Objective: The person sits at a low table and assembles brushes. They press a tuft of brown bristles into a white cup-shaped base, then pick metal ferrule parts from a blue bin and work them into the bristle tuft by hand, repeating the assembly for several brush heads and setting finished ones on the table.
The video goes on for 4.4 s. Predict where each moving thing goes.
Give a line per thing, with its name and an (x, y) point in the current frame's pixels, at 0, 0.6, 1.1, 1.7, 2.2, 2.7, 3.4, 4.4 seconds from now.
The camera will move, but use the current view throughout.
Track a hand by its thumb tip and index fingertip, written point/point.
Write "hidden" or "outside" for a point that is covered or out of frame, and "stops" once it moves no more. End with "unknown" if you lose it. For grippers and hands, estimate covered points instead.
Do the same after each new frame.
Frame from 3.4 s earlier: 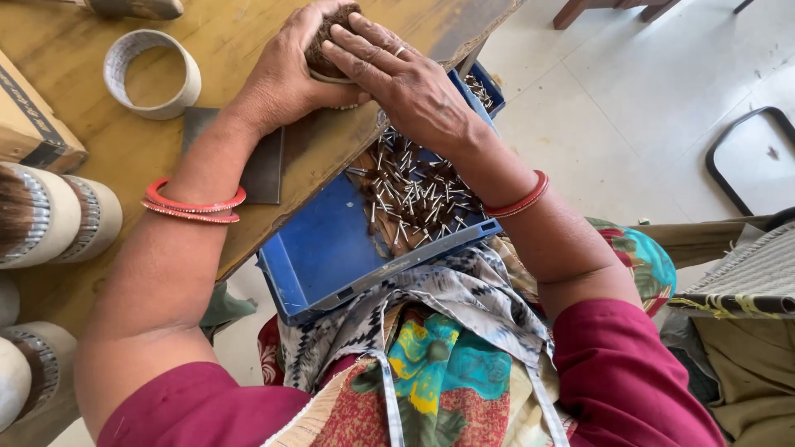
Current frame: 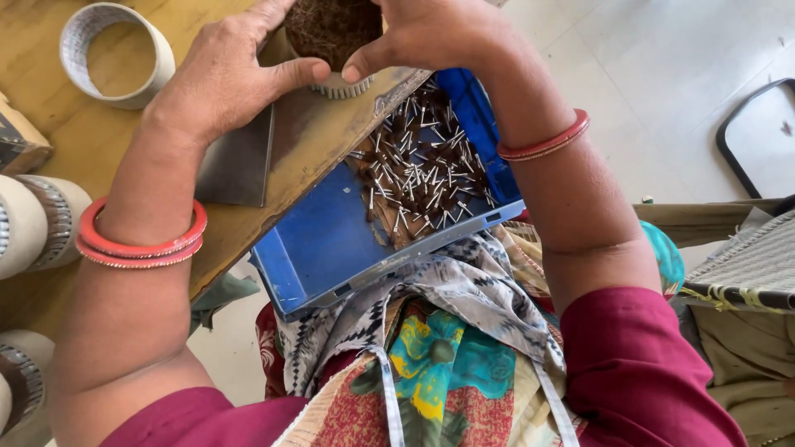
brown bristle bundle in white ring: (333, 37) (303, 64) (284, 100) (305, 68) (321, 94) (301, 81) (306, 69) (204, 111)
left hand: (326, 76)/outside (289, 98)/(258, 32) unknown
right hand: (354, 86)/(361, 12) (335, 100)/outside (322, 148)/(282, 37) (329, 107)/(307, 20) (342, 140)/(313, 28) (325, 128)/(300, 33) (335, 115)/(311, 16) (467, 130)/(463, 99)

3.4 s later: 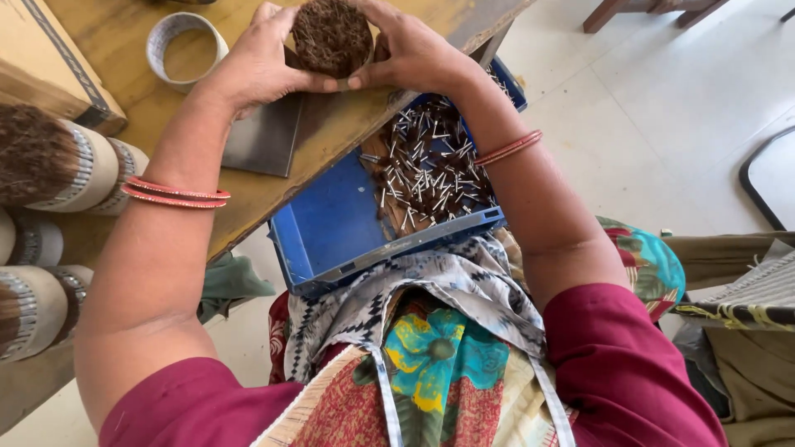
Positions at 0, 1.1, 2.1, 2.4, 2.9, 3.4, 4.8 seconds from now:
brown bristle bundle in white ring: (332, 38) (236, 67) (266, 64) (256, 65) (266, 83) hidden (267, 79)
large blue plastic bin: (385, 192) (385, 192) (418, 165) (418, 170) (419, 170) (414, 171) (424, 162)
left hand: (330, 90)/outside (275, 92)/(206, 33) (257, 38)/outside (275, 113)/(192, 24) (293, 113)/(235, 51) unknown
right hand: (354, 85)/outside (478, 113)/(476, 83) (510, 123)/(510, 104) (506, 120)/(506, 102) (506, 116)/(507, 99) (499, 123)/(499, 108) (508, 120)/(510, 106)

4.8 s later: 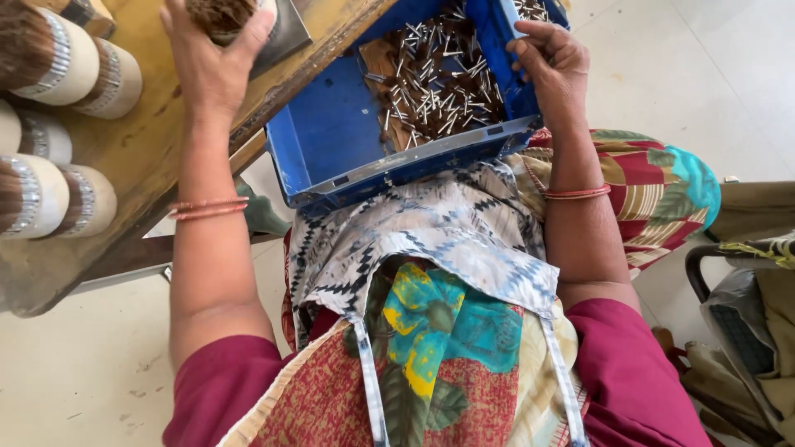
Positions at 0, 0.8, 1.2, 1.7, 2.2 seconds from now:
brown bristle bundle in white ring: (230, 17) (238, 9) (225, 0) (237, 14) (220, 4)
left hand: (252, 25)/outside (268, 38)/outside (260, 45)/outside (233, 26)/outside (258, 37)/outside

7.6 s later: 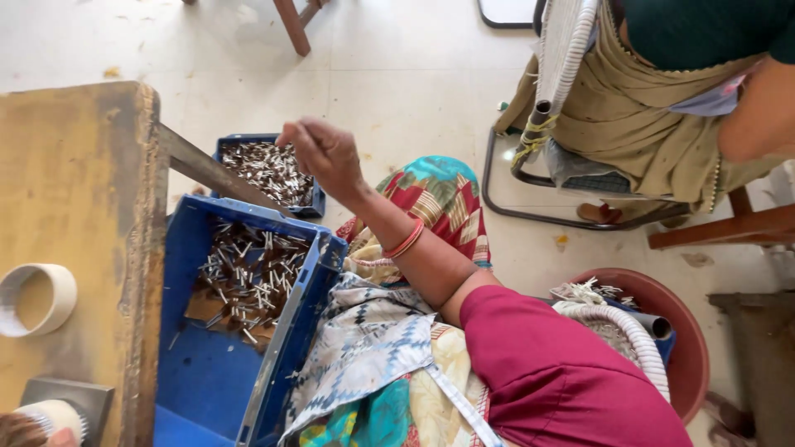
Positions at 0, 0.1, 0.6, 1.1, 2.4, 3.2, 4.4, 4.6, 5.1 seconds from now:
large blue plastic bin: (236, 325) (236, 325) (165, 345) (145, 364) (160, 351) (161, 350) (159, 344) (166, 345) (164, 338)
right hand: (295, 128)/(282, 141) (261, 185)/(251, 182) (239, 237)/(228, 229) (214, 248)/(202, 245) (218, 245)/(207, 242) (213, 246)/(202, 244) (212, 242)/(201, 241) (215, 245)/(204, 242) (219, 240)/(206, 239)

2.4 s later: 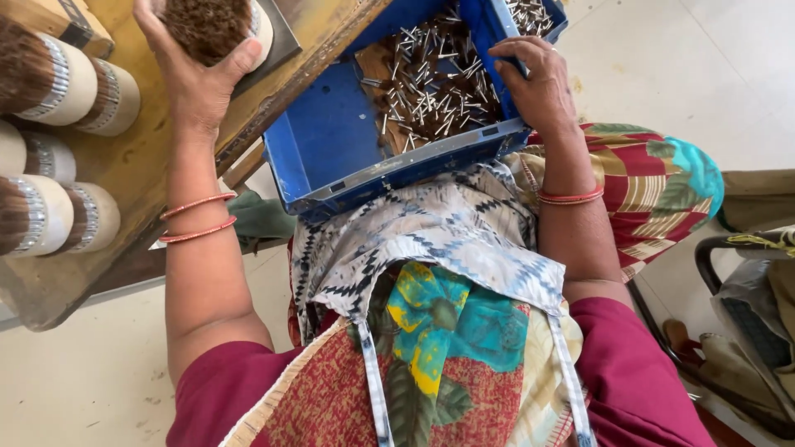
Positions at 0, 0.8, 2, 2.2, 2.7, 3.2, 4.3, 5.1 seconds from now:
brown bristle bundle in white ring: (216, 27) (219, 38) (189, 17) (220, 35) (211, 10) (207, 22) (238, 20) (182, 16)
left hand: (257, 49)/outside (256, 71)/(162, 2) (236, 43)/outside (264, 66)/outside (254, 41)/outside (224, 22)/outside (278, 59)/outside (253, 41)/outside

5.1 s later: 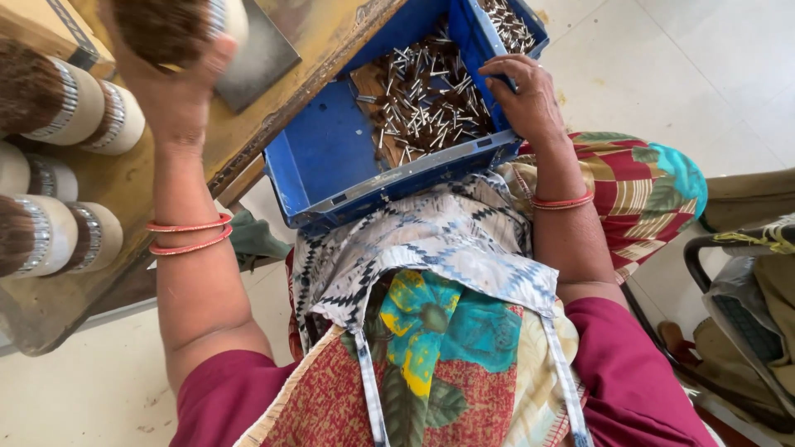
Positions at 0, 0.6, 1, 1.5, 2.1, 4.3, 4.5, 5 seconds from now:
brown bristle bundle in white ring: (178, 27) (215, 22) (239, 16) (374, 94) (388, 104) hidden hidden hidden
large blue plastic bin: (388, 118) (387, 114) (390, 107) (402, 105) stops
left hand: (248, 52)/outside (255, 53)/outside (266, 41)/outside (305, 85)/(383, 61) (324, 103)/(394, 87) unknown
right hand: (485, 77)/(480, 66) (488, 73)/(483, 62) (489, 73)/(486, 60) (444, 141)/(473, 40) (398, 214)/(375, 156) (459, 114)/(460, 107) (441, 140)/(445, 136) (439, 146)/(436, 127)

